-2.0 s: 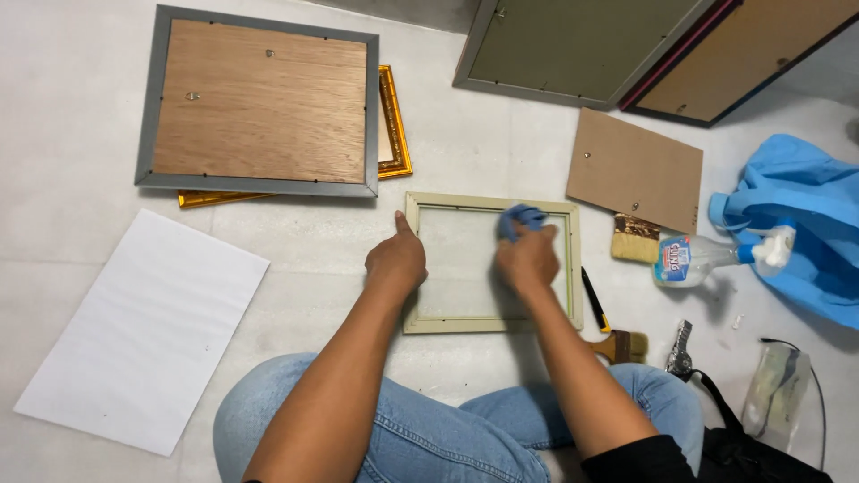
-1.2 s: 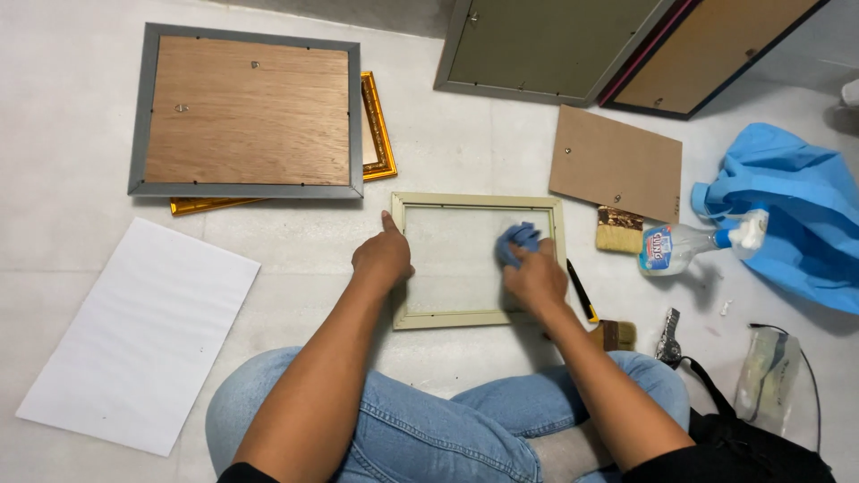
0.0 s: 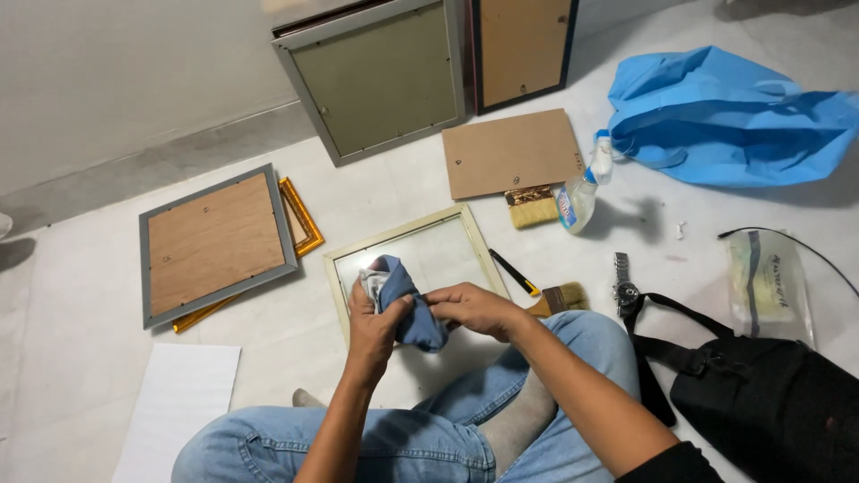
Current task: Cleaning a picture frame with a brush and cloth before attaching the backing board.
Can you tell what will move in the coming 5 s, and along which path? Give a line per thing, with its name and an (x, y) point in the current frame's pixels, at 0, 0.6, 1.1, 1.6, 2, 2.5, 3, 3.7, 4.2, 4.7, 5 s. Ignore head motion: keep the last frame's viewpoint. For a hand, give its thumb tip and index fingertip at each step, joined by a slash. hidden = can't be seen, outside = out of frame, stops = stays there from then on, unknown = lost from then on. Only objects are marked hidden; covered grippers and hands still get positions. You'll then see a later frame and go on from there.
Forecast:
blue cleaning cloth: (407, 305) (437, 264) (436, 227) (434, 246) (444, 248) (445, 247) (434, 254) (402, 278) (370, 268) (322, 302) (314, 318)
left hand: (419, 301)/(390, 268) (444, 260)/(430, 250) (458, 240)/(458, 221) (455, 261)/(449, 241) (459, 262)/(454, 248) (468, 262)/(457, 250) (459, 262)/(462, 242) (433, 298)/(443, 279) (384, 269)/(389, 259) (353, 301)/(352, 297) (356, 305)/(349, 303)
right hand: (429, 311)/(412, 305) (489, 264)/(495, 271) (493, 257)/(496, 254) (494, 260)/(497, 255) (494, 257)/(496, 256) (488, 266)/(492, 263) (489, 264)/(492, 261) (487, 260)/(490, 258) (484, 264)/(487, 261) (481, 257)/(482, 255) (482, 258)/(485, 254)

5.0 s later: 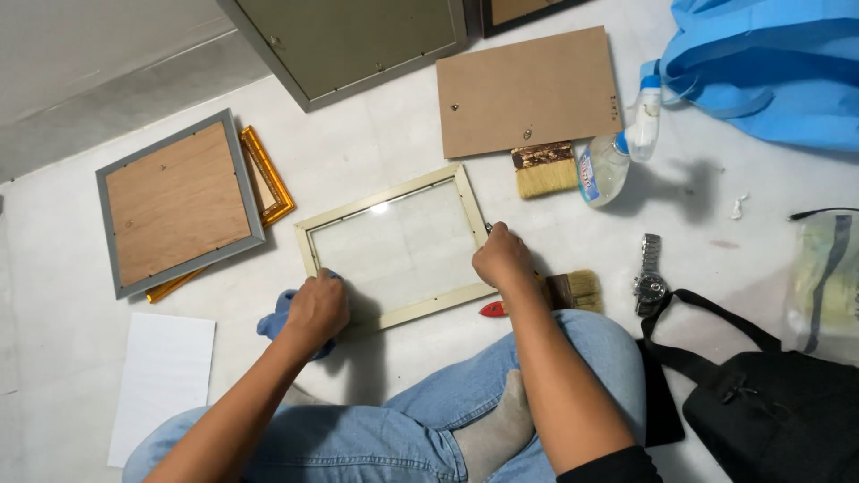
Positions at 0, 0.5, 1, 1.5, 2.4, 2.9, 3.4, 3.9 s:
blue cleaning cloth: (289, 319) (322, 290) (326, 338) (356, 284) (404, 316) (361, 307) (352, 330) (357, 337)
left hand: (337, 303)/(331, 298) (326, 266)/(319, 263) (341, 304)/(337, 299) (379, 266)/(376, 259) (412, 282)/(424, 268) (331, 293)/(343, 275) (289, 306)/(309, 279) (302, 272)/(337, 276)
right hand: (487, 251)/(494, 242) (488, 253)/(497, 244) (493, 252)/(502, 243) (495, 251)/(504, 241) (482, 254)/(496, 244) (393, 288)/(405, 262) (345, 329)/(361, 298) (345, 322)/(345, 315)

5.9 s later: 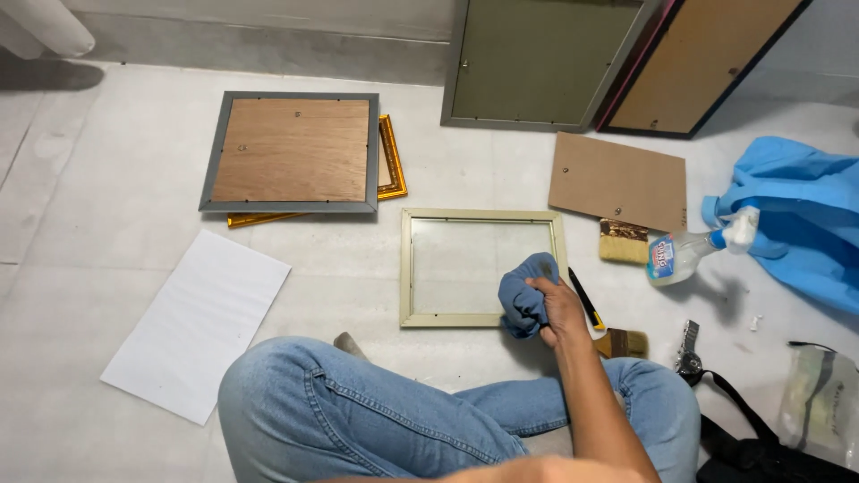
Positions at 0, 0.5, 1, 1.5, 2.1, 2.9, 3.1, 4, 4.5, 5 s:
blue cleaning cloth: (528, 294) (559, 241) (579, 222) (520, 228) (459, 213) (449, 211) (456, 215) (454, 239) (449, 280) (485, 243)
left hand: (592, 479)/(615, 482) (429, 256)/(409, 233) (428, 266)/(420, 230) (425, 262)/(419, 226) (432, 261)/(418, 224) (432, 262)/(417, 225) (432, 255)/(420, 225) (423, 260)/(419, 230) (420, 258)/(416, 227) (427, 265)/(416, 231)
right hand: (525, 278)/(534, 268) (545, 269)/(545, 250) (568, 239)/(571, 228) (521, 256)/(521, 239) (469, 239)/(456, 220) (460, 234)/(443, 222) (463, 250)/(447, 232) (468, 266)/(452, 255) (468, 304)/(462, 299) (498, 279)/(479, 271)

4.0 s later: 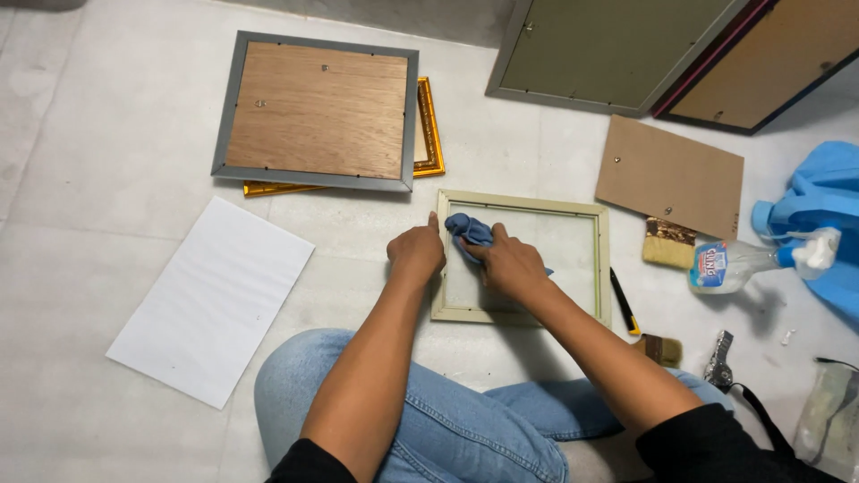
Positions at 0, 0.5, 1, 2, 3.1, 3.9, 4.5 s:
blue cleaning cloth: (471, 235) (462, 279) (503, 241) (543, 279) (568, 268) (501, 237) (494, 263)
left hand: (432, 252)/(428, 218) (430, 252)/(425, 216) (436, 259)/(425, 220) (441, 263)/(426, 223) (440, 265)/(423, 224) stops
right hand: (486, 267)/(467, 252) (482, 307)/(474, 299) (516, 283)/(493, 270) (544, 311)/(544, 297) (552, 287)/(548, 268) (497, 267)/(495, 249) (515, 285)/(508, 281)

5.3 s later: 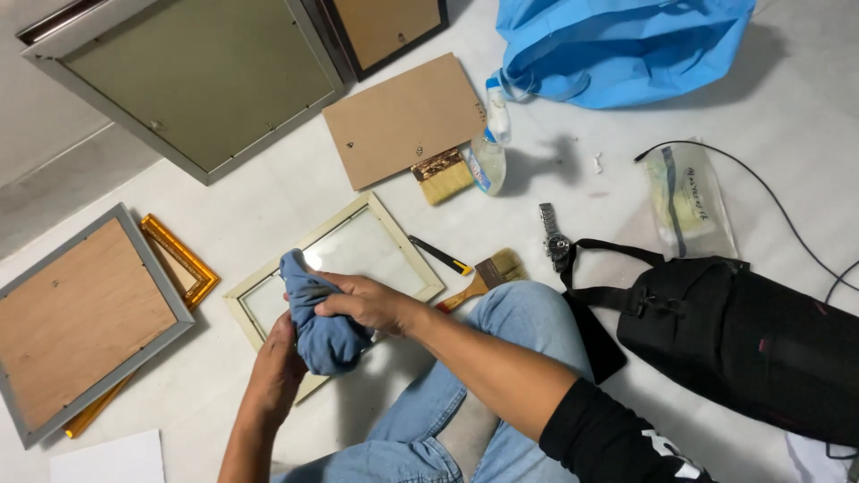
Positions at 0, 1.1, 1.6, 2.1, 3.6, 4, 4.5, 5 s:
blue cleaning cloth: (319, 318) (331, 249) (363, 245) (350, 240) (384, 279) (296, 306) (336, 312) (358, 301)
left hand: (280, 320)/(315, 303) (356, 250)/(359, 218) (363, 249)/(365, 239) (358, 246)/(365, 236) (385, 288)/(384, 285) (282, 312)/(279, 287) (290, 297)/(301, 310) (263, 329)/(230, 311)
right hand: (323, 309)/(294, 277) (382, 358)/(369, 327) (370, 364)/(359, 339) (359, 373)/(353, 342) (357, 386)/(370, 375) (326, 317)/(317, 285) (346, 304)/(327, 289) (338, 282)/(338, 276)

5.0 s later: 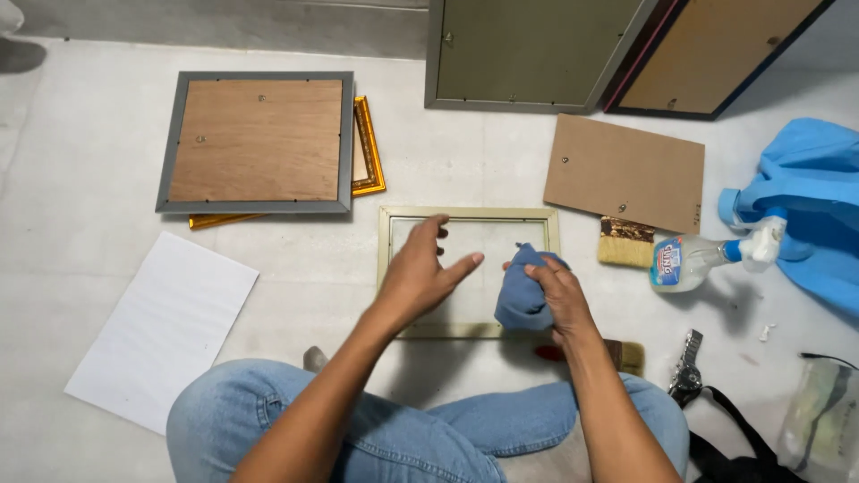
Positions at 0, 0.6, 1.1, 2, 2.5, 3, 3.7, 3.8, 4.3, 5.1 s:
blue cleaning cloth: (528, 290) (442, 265) (429, 278) (430, 238) (490, 264) (540, 250) (434, 257) (461, 251) (419, 239) (566, 294)
left hand: (478, 260)/(443, 224) (394, 277)/(380, 265) (389, 277)/(387, 269) (385, 276)/(387, 272) (388, 282)/(388, 274) (388, 284)/(387, 275) (393, 285)/(391, 275) (392, 285)/(392, 275) (392, 286)/(390, 278) (399, 285)/(394, 276)
right hand: (527, 265)/(524, 259) (417, 300)/(436, 265) (422, 297)/(431, 273) (409, 264)/(415, 235) (482, 279)/(489, 251) (536, 281)/(537, 261) (439, 295)/(436, 272) (467, 271)/(467, 254) (410, 275)/(412, 255) (565, 305)/(572, 290)

